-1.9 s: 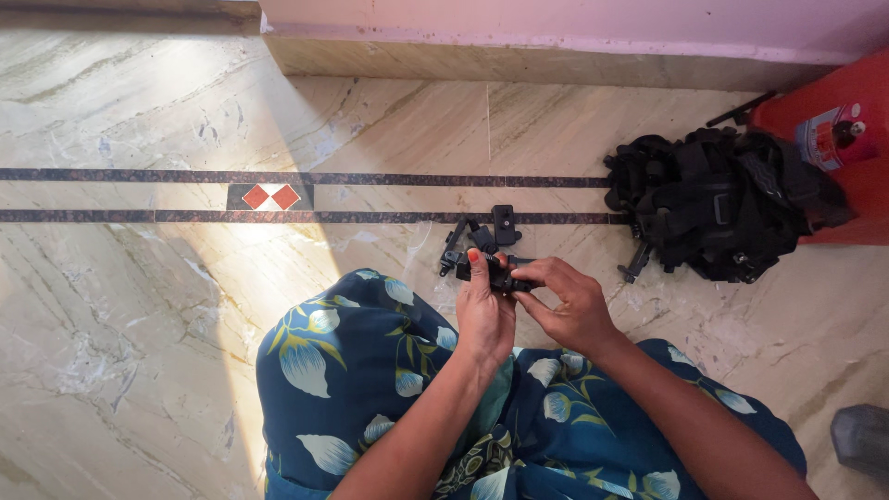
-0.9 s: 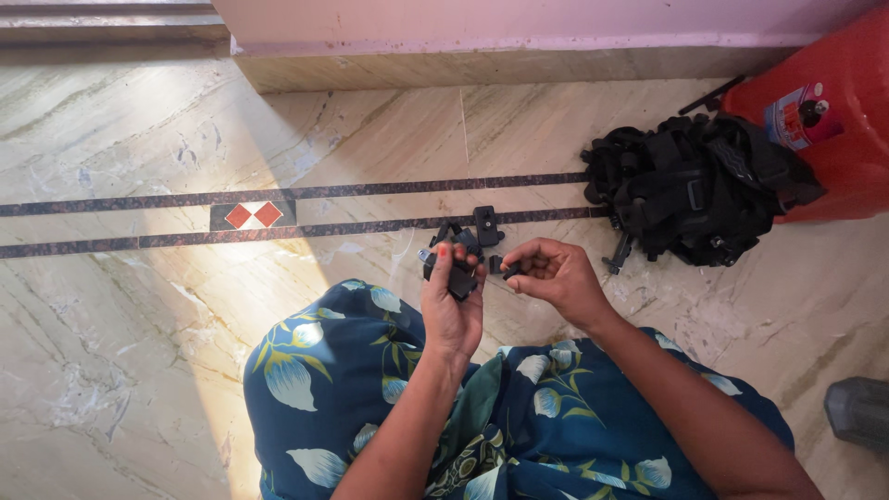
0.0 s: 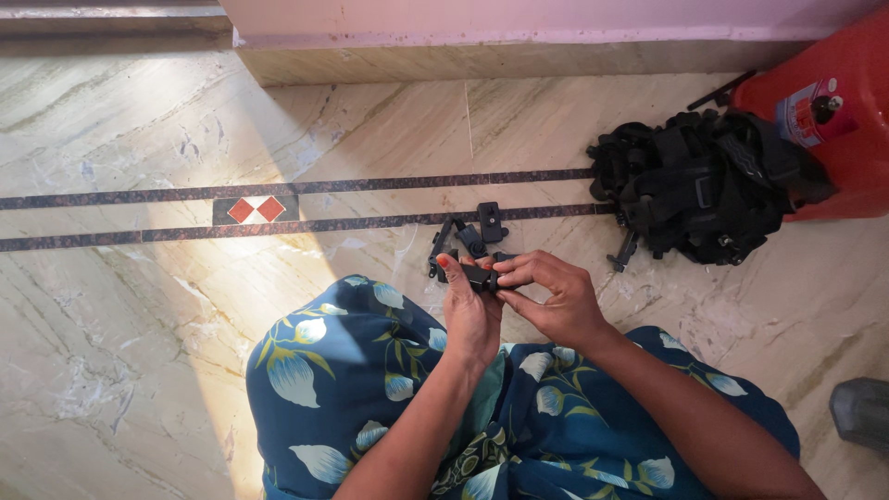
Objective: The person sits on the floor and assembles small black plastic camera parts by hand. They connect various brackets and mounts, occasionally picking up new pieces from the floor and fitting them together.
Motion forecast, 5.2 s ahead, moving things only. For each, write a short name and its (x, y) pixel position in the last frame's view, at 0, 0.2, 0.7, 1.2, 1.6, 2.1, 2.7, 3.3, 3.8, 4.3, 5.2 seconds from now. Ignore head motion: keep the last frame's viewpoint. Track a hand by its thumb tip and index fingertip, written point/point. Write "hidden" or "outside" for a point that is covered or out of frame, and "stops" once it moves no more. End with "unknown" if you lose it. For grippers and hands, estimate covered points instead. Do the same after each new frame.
black phone clamp: (472, 276) (472, 276) (457, 276) (454, 271) (451, 271) (460, 268) (487, 266) (490, 285) (504, 280) (493, 289) (487, 282)
round black pronged mount adapter: (495, 281) (495, 280) (491, 278) (489, 274) (488, 272) (490, 278) (513, 270) (519, 284) (535, 281) (528, 290) (522, 279)
left hand: (438, 262)/(477, 261) (443, 265)/(475, 263) (440, 267)/(474, 263) (436, 265)/(470, 260) (435, 263)/(463, 260) (454, 258)/(466, 258) (457, 255)/(478, 248) (465, 255)/(481, 270) (482, 255)/(498, 272) (484, 260)/(496, 274) (466, 256)/(487, 245)
right hand: (504, 297)/(503, 279) (505, 296)/(504, 281) (500, 290)/(495, 270) (501, 289)/(501, 268) (494, 287)/(500, 267) (496, 275)/(500, 282) (511, 273)/(523, 262) (518, 282)/(533, 276) (536, 292)/(549, 271) (531, 301)/(549, 278) (525, 279)/(530, 270)

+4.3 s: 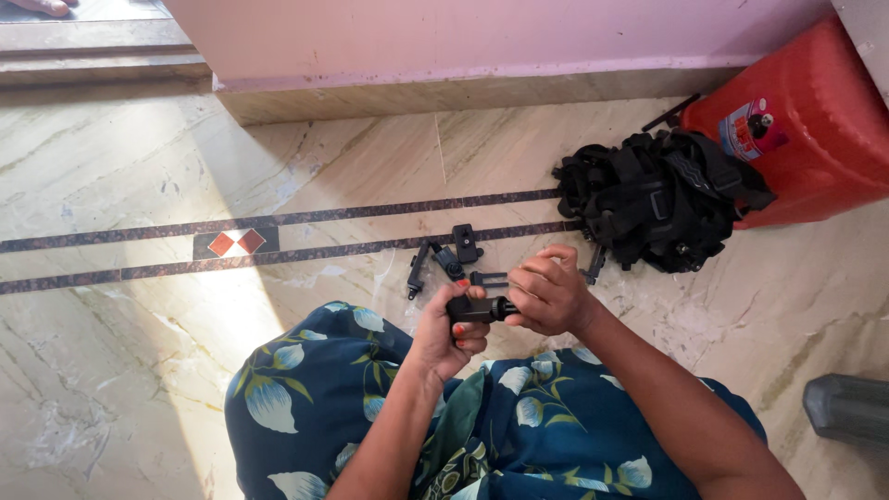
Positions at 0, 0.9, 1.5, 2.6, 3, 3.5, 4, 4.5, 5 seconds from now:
black phone clamp: (471, 310) (461, 301) (462, 290) (452, 288) (462, 292) (390, 240) (398, 267) (389, 278) (389, 278)
black phone clamp with metal socket: (447, 261) (447, 261) (447, 261) (447, 261) (447, 261) (447, 261) (447, 261) (448, 264) (523, 292)
round black pronged mount adapter: (503, 308) (495, 298) (491, 278) (483, 272) (486, 277) hidden hidden hidden hidden
left hand: (462, 282)/(474, 295) (444, 279)/(464, 267) (453, 282)/(437, 252) (432, 276)/(452, 272) (447, 281)/(437, 257) (393, 256)/(382, 247) (411, 280)/(377, 271) (453, 272)/(453, 257) (515, 304)/(513, 277)
right hand: (506, 319)/(522, 296) (498, 297)/(503, 289) (498, 263)/(487, 283) (490, 279)/(493, 263) (495, 264)/(498, 280) (507, 244)/(503, 262) (501, 257)/(505, 265) (498, 277)/(510, 274) (529, 258)/(512, 288)

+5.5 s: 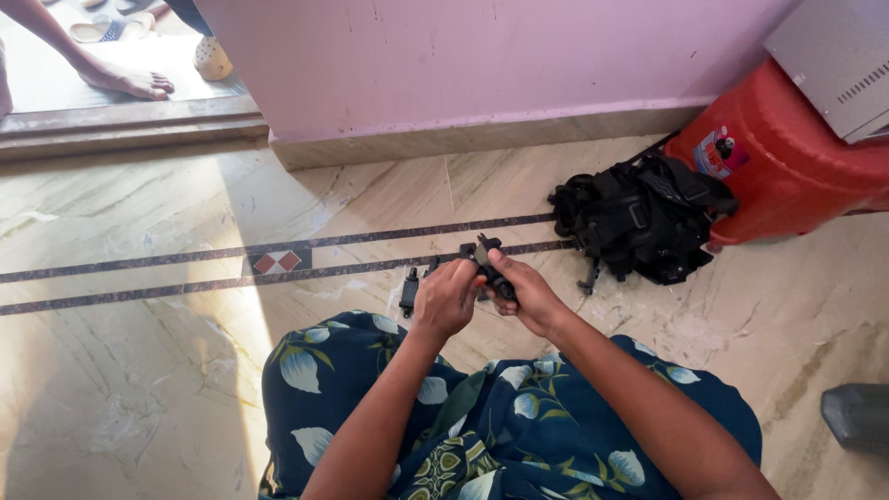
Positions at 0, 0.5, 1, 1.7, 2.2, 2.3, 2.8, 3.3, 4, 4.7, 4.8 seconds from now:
black phone clamp with metal socket: (493, 274) (502, 264) (496, 259) (493, 250) (498, 251) (499, 258) (490, 256) (493, 252) (493, 249) (492, 249) (494, 257)
round black pronged mount adapter: (485, 243) (487, 237) (489, 231) (499, 224) (502, 220) (504, 228) (499, 225) (500, 220) (501, 222) (497, 220) (493, 225)
left hand: (483, 272)/(470, 273) (484, 267)/(484, 240) (490, 268)/(487, 237) (481, 251)/(473, 259) (488, 256)/(486, 233) (492, 260)/(492, 239) (469, 240)/(468, 245) (473, 243)/(474, 249) (480, 251)/(472, 237) (484, 248)/(482, 221) (482, 256)/(473, 224)
right hand: (499, 250)/(485, 273) (504, 238)/(497, 263) (503, 236)/(492, 263) (491, 239)/(494, 253) (508, 231)/(492, 251) (508, 234)/(494, 253) (489, 235)/(482, 245) (490, 233)/(488, 240) (492, 232)/(488, 243) (492, 229)/(478, 240) (496, 234)/(483, 254)

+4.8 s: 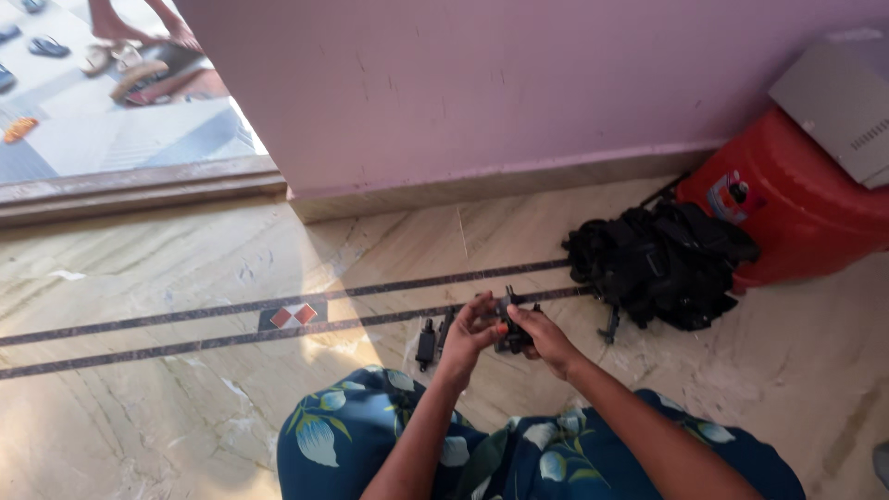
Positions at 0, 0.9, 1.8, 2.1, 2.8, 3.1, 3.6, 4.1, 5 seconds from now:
black phone clamp with metal socket: (515, 328) (476, 319) (460, 322) (459, 316) (463, 305) (465, 306) (474, 310) (473, 310) (473, 253)
black phone clamp bracket: (483, 302) (483, 302) (483, 302) (483, 302) (483, 302) (502, 299) (529, 331) stops
round black pronged mount adapter: (513, 297) (501, 322) (512, 318) (546, 310) (510, 316) (507, 320) (518, 322) (529, 308) (565, 261)
left hand: (503, 330)/(491, 295) (484, 307)/(477, 324) (455, 300)/(460, 323) (449, 305)/(450, 320) (476, 326)/(468, 306) (497, 332)/(486, 285) (480, 321)/(480, 307) (495, 320)/(493, 312) (489, 249)/(486, 223)
right hand: (516, 307)/(503, 327) (505, 329)/(497, 324) (499, 329)/(503, 309) (546, 293)/(547, 299) (497, 321)/(503, 318) (503, 326)/(506, 310) (506, 322)/(512, 312) (534, 302)/(529, 295) (574, 271)/(559, 248)

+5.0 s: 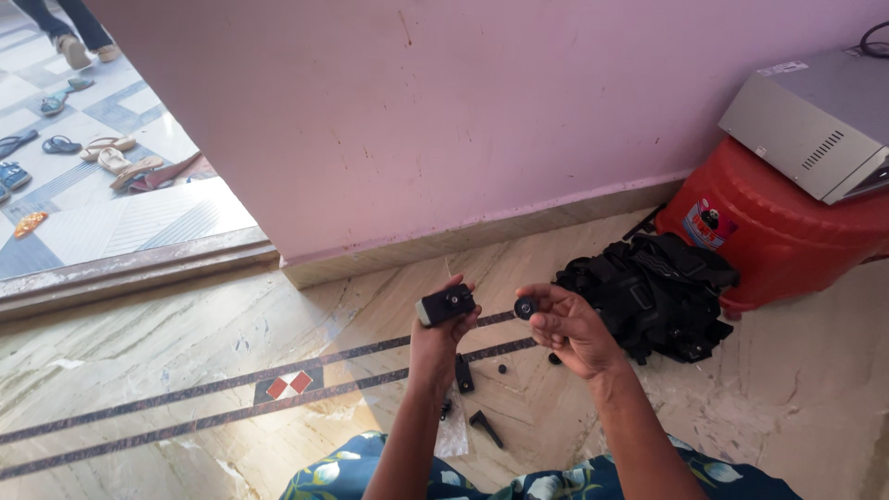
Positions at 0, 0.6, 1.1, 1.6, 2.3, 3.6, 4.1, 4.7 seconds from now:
black phone clamp with metal socket: (444, 306) (465, 304) (469, 320) (454, 318) (445, 318) (418, 311) (436, 314) (438, 320)
round black pronged mount adapter: (525, 307) (529, 311) (511, 331) (494, 326) (490, 350) (474, 373) (473, 318) (476, 329)
left hand: (458, 301)/(456, 276) (440, 306)/(468, 291) (443, 321)/(470, 297) (429, 323)/(449, 297) (421, 323)/(442, 299) (402, 314)/(418, 295) (425, 320)/(433, 296) (439, 327)/(433, 300)
right hand: (533, 316)/(520, 295) (515, 330)/(526, 301) (495, 349)/(507, 318) (499, 343)/(500, 317) (500, 322)/(502, 312) (479, 369)/(470, 361) (485, 328)/(490, 318) (481, 335)/(487, 324)

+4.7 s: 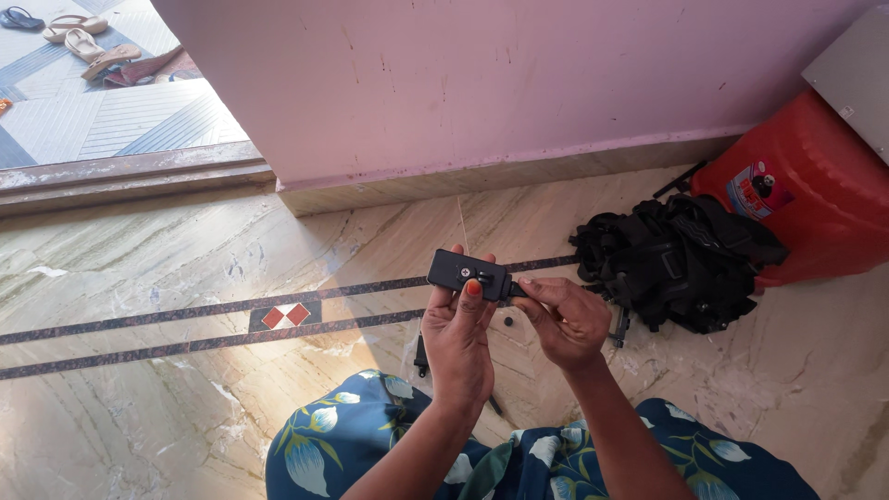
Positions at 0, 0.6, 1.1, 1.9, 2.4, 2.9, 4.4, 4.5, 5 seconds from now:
black phone clamp with metal socket: (467, 275) (450, 264) (437, 266) (479, 267) (469, 267) (467, 267) (498, 362) (487, 359) (502, 369)
round black pronged mount adapter: (565, 318) (565, 318) (565, 318) (532, 283) (512, 282) (506, 281) (821, 440) stops
round black pronged mount adapter: (511, 289) (486, 278) (520, 240) stops
left hand: (471, 285)/(460, 250) (445, 276)/(446, 256) (424, 278)/(430, 258) (471, 274)/(474, 259) (468, 277)/(467, 254) (471, 277)/(466, 252) (490, 371)/(490, 354) (485, 355)/(483, 348) (473, 331)/(466, 312)
right hand: (515, 295)/(523, 284) (495, 291)/(502, 277) (551, 280)/(558, 280) (531, 293)/(539, 273) (517, 293)/(525, 284) (509, 286)/(518, 283) (670, 379)/(691, 371) (680, 394)/(693, 388) (803, 435)/(833, 425)

